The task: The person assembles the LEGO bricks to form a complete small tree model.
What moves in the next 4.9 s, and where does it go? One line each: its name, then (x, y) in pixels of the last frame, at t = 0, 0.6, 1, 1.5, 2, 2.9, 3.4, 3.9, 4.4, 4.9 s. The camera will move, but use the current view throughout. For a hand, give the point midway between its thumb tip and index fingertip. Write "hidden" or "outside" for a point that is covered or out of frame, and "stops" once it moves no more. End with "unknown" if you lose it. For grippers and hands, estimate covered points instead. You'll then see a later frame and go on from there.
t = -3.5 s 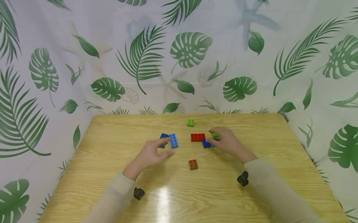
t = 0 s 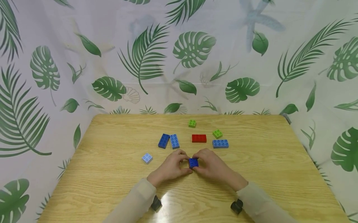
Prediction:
pale blue square brick: (147, 158) (147, 158) (147, 158) (147, 158) (147, 158) (147, 158) (148, 158) (157, 155) (176, 152) (186, 155)
left hand: (196, 161) (196, 161) (196, 162) (196, 161) (182, 150) (155, 156) (155, 156) (164, 152) (181, 150) (190, 153)

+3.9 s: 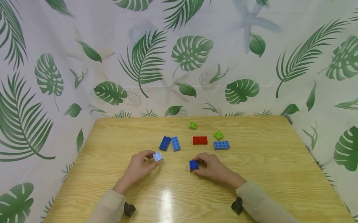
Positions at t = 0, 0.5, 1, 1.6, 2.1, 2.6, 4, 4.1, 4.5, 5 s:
pale blue square brick: (158, 157) (176, 154) (186, 157) (192, 162) stops
left hand: (165, 155) (182, 152) (191, 155) (196, 159) (198, 159) (197, 159) (185, 149) (181, 145) (173, 140) (173, 141)

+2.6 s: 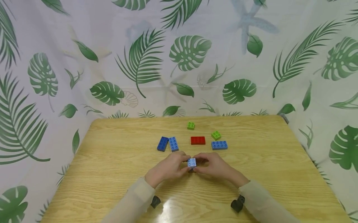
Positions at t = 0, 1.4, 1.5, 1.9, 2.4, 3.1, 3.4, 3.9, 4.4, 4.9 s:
dark blue long brick: (163, 144) (163, 144) (163, 144) (163, 144) (162, 144) (161, 143) (162, 142) (170, 149) (178, 157) (183, 160)
left hand: (196, 159) (183, 150) (179, 145) (171, 140) (171, 141) (169, 141) (170, 141) (178, 146) (185, 153) (188, 156)

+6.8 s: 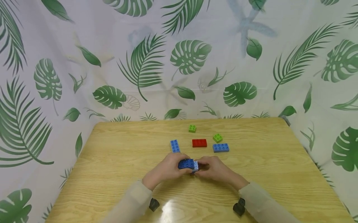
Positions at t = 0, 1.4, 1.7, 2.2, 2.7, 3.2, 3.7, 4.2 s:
medium blue long brick: (221, 148) (221, 148) (220, 147) (220, 148) (213, 150) (208, 155) (204, 159) (202, 162)
right hand: (198, 164) (222, 145) (221, 144) (222, 144) (216, 147) (211, 152) (207, 156) (206, 159)

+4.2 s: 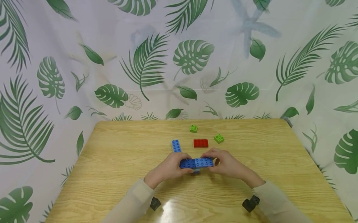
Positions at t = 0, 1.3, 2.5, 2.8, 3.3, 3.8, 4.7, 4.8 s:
medium blue long brick: (176, 146) (176, 146) (176, 146) (176, 146) (175, 146) (175, 147) (180, 151) (181, 153)
left hand: (197, 161) (198, 160) (184, 142) (185, 143) (183, 143) (182, 142) (186, 148) (188, 150)

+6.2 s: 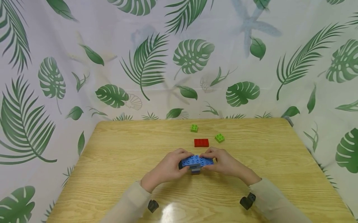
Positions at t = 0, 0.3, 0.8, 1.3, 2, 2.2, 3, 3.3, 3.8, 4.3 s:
right hand: (204, 158) (205, 158) (204, 158) (204, 158) (204, 158) (205, 158) (204, 158) (204, 158) (204, 158) (209, 148)

